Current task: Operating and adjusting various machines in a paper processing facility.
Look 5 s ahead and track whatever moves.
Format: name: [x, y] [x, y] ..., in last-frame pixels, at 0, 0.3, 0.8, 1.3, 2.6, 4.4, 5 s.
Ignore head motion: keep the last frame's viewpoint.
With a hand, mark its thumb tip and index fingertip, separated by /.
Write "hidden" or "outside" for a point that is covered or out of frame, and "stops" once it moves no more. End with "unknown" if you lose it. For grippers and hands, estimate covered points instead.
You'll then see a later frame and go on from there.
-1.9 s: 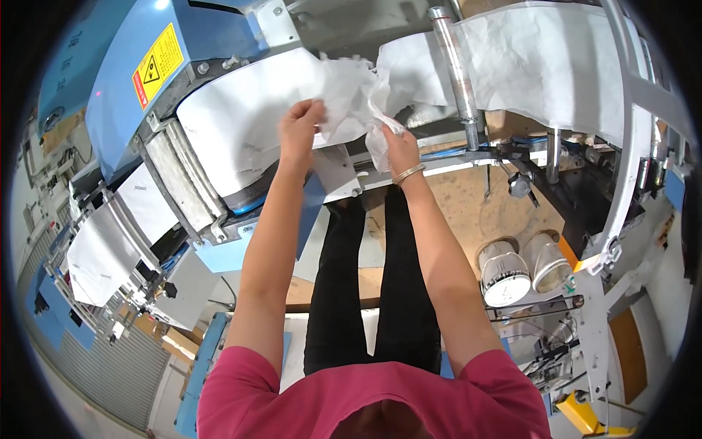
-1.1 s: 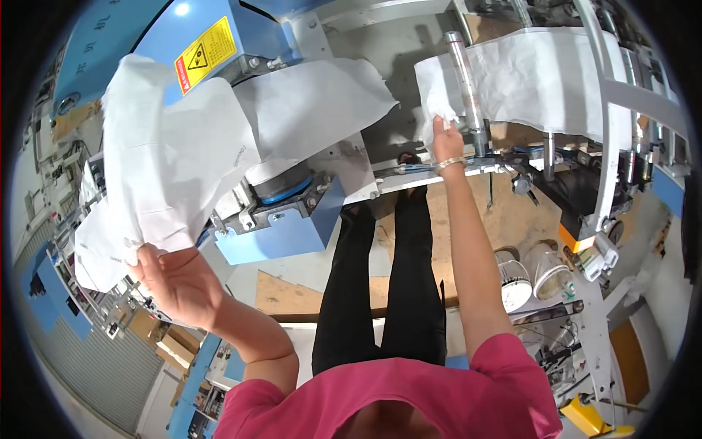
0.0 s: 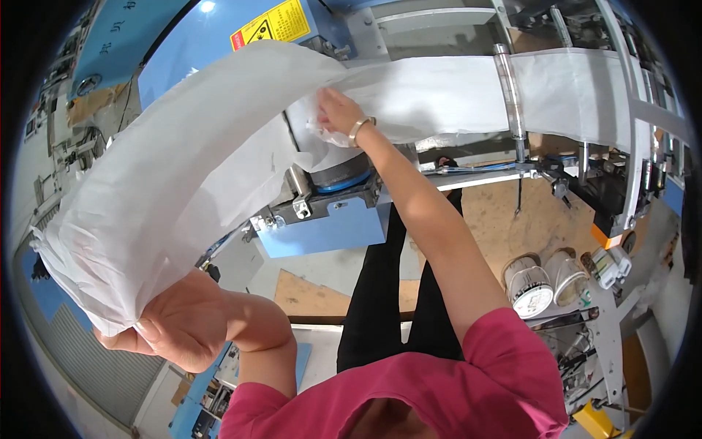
white paper web with printed logos: [186, 165] [190, 153] [371, 62] [386, 99] [381, 112] [390, 101] [391, 101]
plain white paper web: [444, 97] [446, 98] [467, 97] [553, 90] [552, 92] [464, 113] [464, 115]
left hand: [138, 320]/[98, 301] [171, 263]/[117, 223] [346, 122]/[317, 56] [480, 122]/[484, 104] [310, 129]/[321, 119] [339, 140]/[334, 108] [337, 140]/[334, 106]
right hand: [320, 100]/[323, 104] [317, 126]/[315, 106] [314, 144]/[316, 107] [309, 143]/[307, 111] [323, 162]/[327, 145] [407, 139]/[399, 140] [423, 122]/[422, 117]

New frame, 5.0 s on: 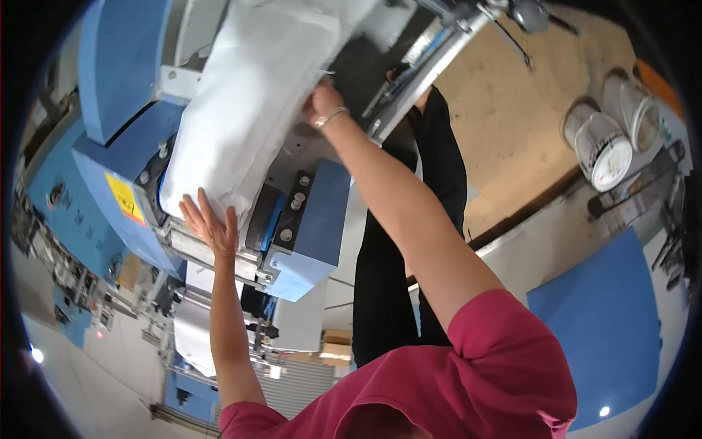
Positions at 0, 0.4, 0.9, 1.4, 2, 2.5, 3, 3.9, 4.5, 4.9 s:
white paper web with printed logos: [241, 115] [267, 108] [287, 95] [279, 83] [205, 192] [202, 241] [202, 199] [226, 161] [224, 167] [197, 333]
plain white paper web: [353, 16] outside outside hidden hidden hidden hidden outside outside [272, 12]
left hand: [232, 207]/[202, 191] [236, 206]/[206, 189] [236, 202]/[205, 184] [241, 189]/[205, 174] [266, 342]/[258, 343] [308, 335]/[308, 336] [310, 340]/[305, 339] [303, 335]/[304, 331] [301, 334]/[303, 330] [293, 326]/[295, 322]
right hand: [306, 79]/[302, 74] [328, 51]/[308, 52] [342, 39]/[325, 40] [336, 15]/[339, 21] [333, 5]/[344, 12] outside outside/[339, 0] [268, 103]/[274, 101] [280, 127]/[290, 126] [440, 187]/[440, 179]

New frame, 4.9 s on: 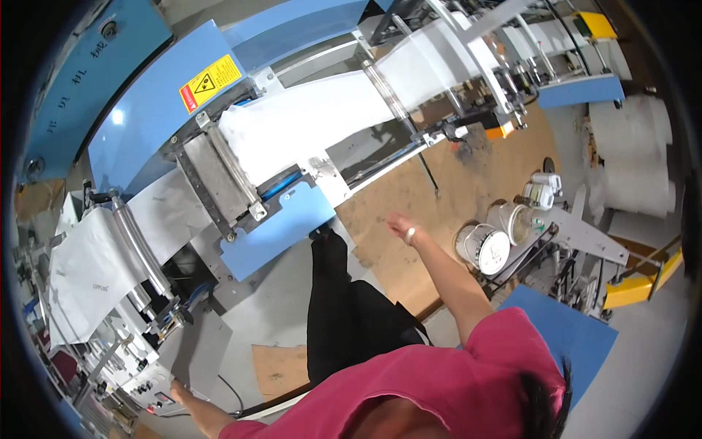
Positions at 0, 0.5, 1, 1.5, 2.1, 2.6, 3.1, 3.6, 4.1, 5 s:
white paper web with printed logos: [165, 216] [165, 216] [165, 216] [165, 216] [165, 216] [165, 216] [165, 216] [110, 211] [103, 225] [90, 236]
left hand: [172, 382]/[175, 381] [173, 375]/[176, 372] [177, 368]/[179, 371] [179, 370]/[179, 374] [180, 369]/[178, 373] [185, 372]/[183, 374] [187, 375]/[181, 376] [192, 385]/[183, 381] stops
right hand: [385, 218]/[384, 216] [394, 302]/[397, 306] [349, 295]/[348, 294] [357, 295]/[355, 301] [361, 290]/[357, 296] [352, 282]/[350, 288] [200, 306]/[193, 295] [90, 322]/[78, 314] [93, 317]/[83, 311] [95, 316]/[83, 314]

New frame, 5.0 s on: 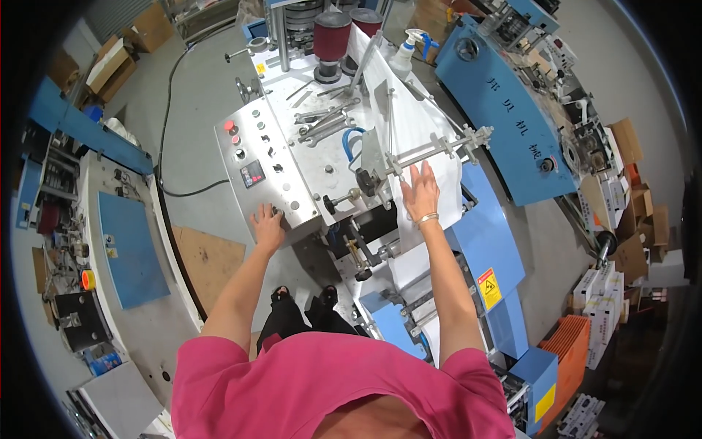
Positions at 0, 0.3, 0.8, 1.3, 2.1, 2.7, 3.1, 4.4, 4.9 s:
white paper web with printed logos: [426, 156] [428, 153] [427, 155] [428, 155] [452, 176] stops
small black rotary knob: [240, 154] [240, 154] [240, 154] [240, 154] [240, 154] [240, 154] [240, 154] [247, 158] [250, 164]
left hand: [276, 227]/[280, 216] [275, 227]/[280, 215] [276, 225]/[280, 214] [278, 228]/[280, 212] [227, 189]/[224, 182] [264, 127]/[261, 117] [267, 128]/[265, 116] [196, 135]/[198, 127] [198, 141]/[200, 135]
right hand: [404, 185]/[410, 168] [403, 187]/[408, 170] [407, 187]/[415, 173] [408, 188]/[416, 174] [374, 246]/[389, 239] [262, 285]/[275, 284] [249, 263]/[261, 262] [246, 167]/[253, 159] [248, 168]/[254, 165]

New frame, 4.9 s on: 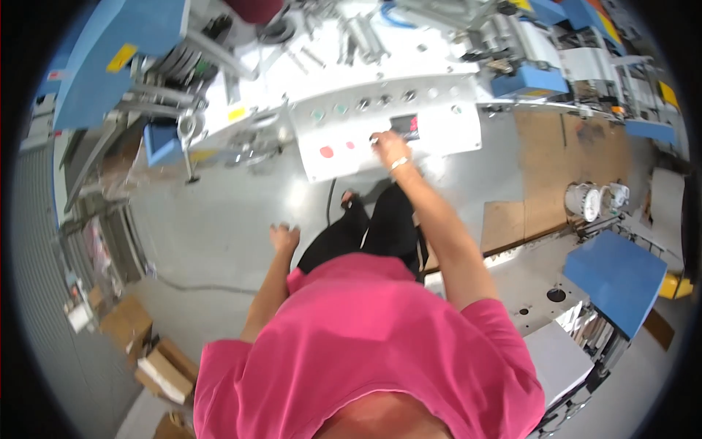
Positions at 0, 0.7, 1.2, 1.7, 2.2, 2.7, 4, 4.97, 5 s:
left hand: [295, 228]/[286, 228] [287, 238]/[282, 241] [287, 237]/[284, 240] [283, 238]/[276, 241] [292, 233]/[288, 236] [309, 238]/[303, 242] [315, 240]/[313, 245] stops
right hand: [374, 147]/[373, 138] [371, 149]/[373, 140] [370, 148]/[372, 139] [366, 152]/[368, 142] [392, 95]/[396, 85] outside outside stops

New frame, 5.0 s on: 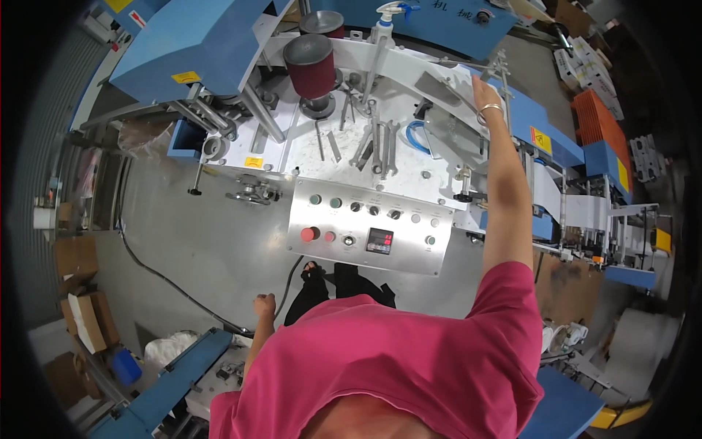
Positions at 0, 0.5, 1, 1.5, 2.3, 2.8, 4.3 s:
left hand: [270, 295]/[266, 295] [336, 250]/[331, 245] [346, 252]/[339, 242] [353, 250]/[343, 240] [331, 261]/[327, 251] [308, 266]/[303, 263] [265, 231]/[262, 227]
right hand: [475, 77]/[473, 86] [474, 80]/[479, 82] [472, 85]/[476, 89] [474, 85]/[477, 92] [467, 85]/[471, 92] [453, 82]/[456, 90] [465, 108]/[472, 111]

